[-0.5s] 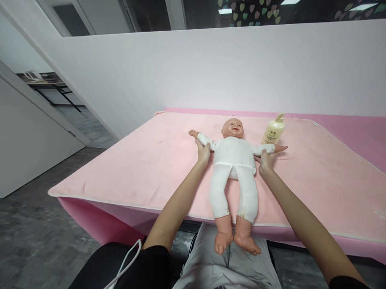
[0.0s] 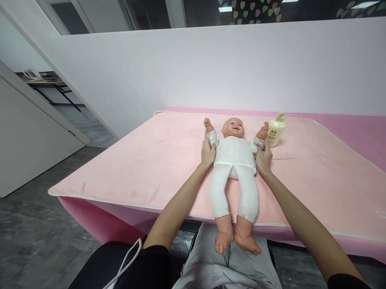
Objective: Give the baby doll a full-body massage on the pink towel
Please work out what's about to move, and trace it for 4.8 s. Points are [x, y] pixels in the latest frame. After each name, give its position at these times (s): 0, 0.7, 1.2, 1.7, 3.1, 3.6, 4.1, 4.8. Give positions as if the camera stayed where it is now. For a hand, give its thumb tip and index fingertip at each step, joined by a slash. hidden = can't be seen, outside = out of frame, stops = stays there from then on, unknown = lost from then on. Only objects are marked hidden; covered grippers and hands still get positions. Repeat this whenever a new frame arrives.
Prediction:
right hand: [260, 147]/[266, 135] [256, 150]/[252, 137] unknown

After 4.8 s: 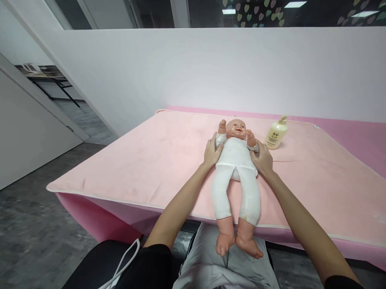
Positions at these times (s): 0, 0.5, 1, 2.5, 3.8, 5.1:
left hand: [222, 144]/[216, 132] [207, 138]/[202, 135] [213, 143]/[212, 131] [216, 145]/[220, 134] [213, 142]/[205, 129] [221, 149]/[231, 140]
right hand: [253, 151]/[254, 140] [270, 147]/[278, 147] [265, 149]/[272, 138] [267, 150]/[278, 137] [265, 147]/[280, 136] [253, 153]/[243, 144]

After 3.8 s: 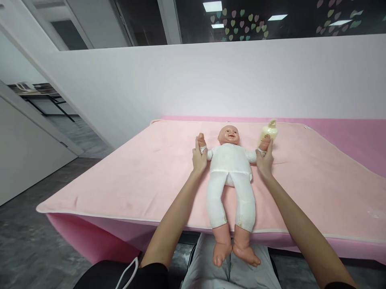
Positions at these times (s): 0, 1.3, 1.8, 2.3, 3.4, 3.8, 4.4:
left hand: [207, 149]/[199, 137] [216, 156]/[224, 146] [215, 153]/[216, 140] [195, 146]/[186, 142] [219, 156]/[226, 146] stops
right hand: [258, 151]/[271, 139] [247, 158]/[236, 150] [251, 155]/[252, 140] [269, 148]/[280, 143] [247, 158]/[237, 147] [245, 158]/[234, 150] [245, 158]/[235, 149]

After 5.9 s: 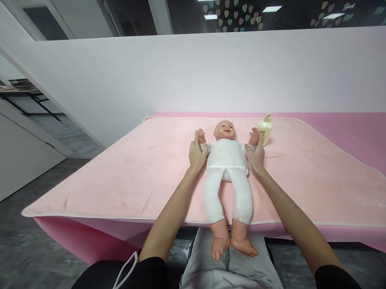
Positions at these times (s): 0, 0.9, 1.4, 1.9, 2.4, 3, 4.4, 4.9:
left hand: [206, 146]/[197, 133] [211, 150]/[220, 141] [211, 150]/[218, 140] [191, 145]/[179, 138] [201, 144]/[191, 132] [215, 149]/[222, 142] unknown
right hand: [248, 145]/[258, 131] [240, 152]/[231, 143] [242, 154]/[232, 143] [264, 142]/[272, 139] [253, 146]/[267, 132] [235, 153]/[227, 148] [253, 145]/[258, 140] [246, 147]/[245, 139]

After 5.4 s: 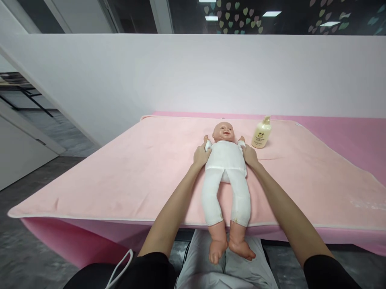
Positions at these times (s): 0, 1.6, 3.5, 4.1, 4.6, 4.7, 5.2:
left hand: [211, 150]/[209, 140] [203, 163]/[207, 156] [208, 153]/[208, 148] [210, 147]/[207, 146] [209, 153]/[206, 150] [208, 156]/[206, 153] [208, 151]/[209, 150]
right hand: [243, 145]/[240, 148] [251, 162]/[244, 154] [245, 151]/[243, 148] [241, 147]/[244, 153] [246, 153]/[246, 150] [246, 155]/[248, 154] [246, 151]/[243, 148]

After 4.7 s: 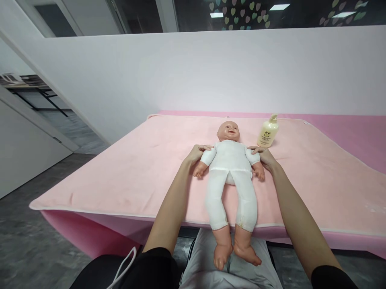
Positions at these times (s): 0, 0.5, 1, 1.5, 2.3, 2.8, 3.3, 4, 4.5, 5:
left hand: [213, 155]/[211, 151] [212, 150]/[213, 149] [214, 144]/[210, 152] [211, 153]/[211, 149] [214, 144]/[209, 151] [212, 150]/[211, 147] [211, 151]/[211, 150] [213, 144]/[211, 151] [211, 152]/[210, 149] [211, 147]/[210, 145]
right hand: [251, 155]/[253, 153] [251, 150]/[248, 147] [245, 146]/[248, 153] [251, 154]/[252, 151] [244, 147]/[246, 152] [249, 151]/[248, 148] [250, 151]/[247, 146] [244, 148]/[247, 152] [252, 153]/[248, 149] [251, 152]/[248, 146]

